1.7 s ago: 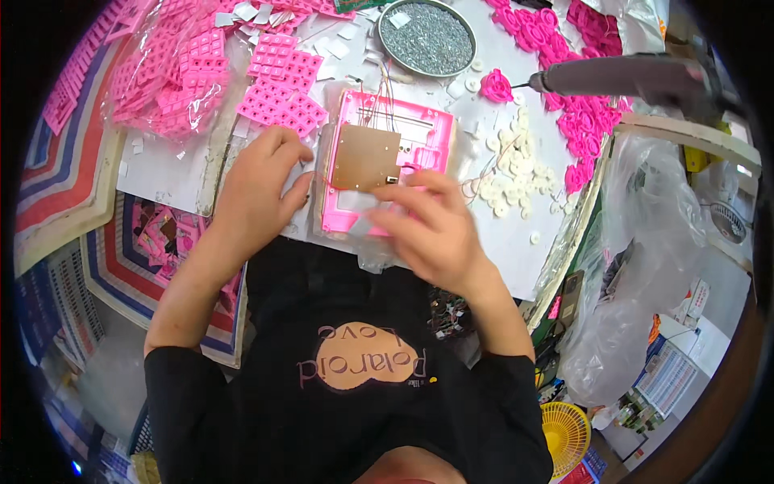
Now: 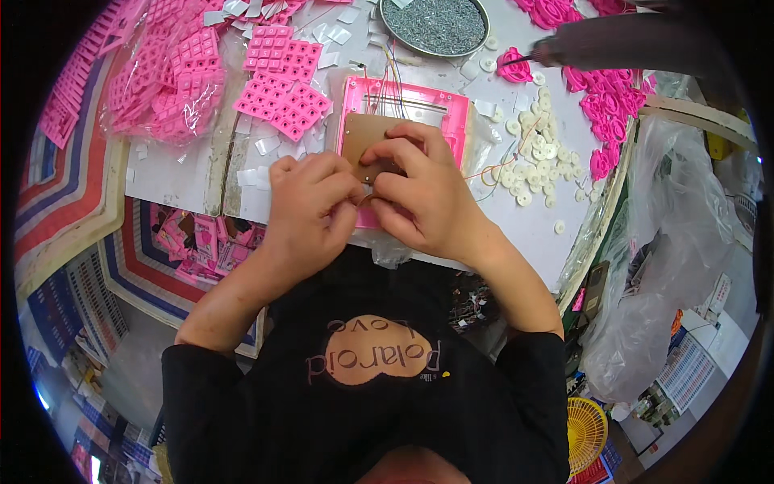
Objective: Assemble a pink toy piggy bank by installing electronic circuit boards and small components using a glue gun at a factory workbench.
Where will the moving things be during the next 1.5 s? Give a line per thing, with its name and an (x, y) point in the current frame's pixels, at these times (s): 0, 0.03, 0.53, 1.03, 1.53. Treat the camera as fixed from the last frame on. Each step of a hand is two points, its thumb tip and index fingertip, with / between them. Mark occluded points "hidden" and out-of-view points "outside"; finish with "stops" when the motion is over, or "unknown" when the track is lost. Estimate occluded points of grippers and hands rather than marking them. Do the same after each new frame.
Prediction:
left hand: (349, 206)/(353, 192) (348, 205)/(351, 190) (349, 210)/(351, 196) (360, 203)/(361, 191) (365, 192)/(368, 191)
right hand: (380, 206)/(383, 192) (381, 205)/(384, 192) (382, 202)/(387, 193) (381, 212)/(382, 190) (380, 223)/(379, 207)

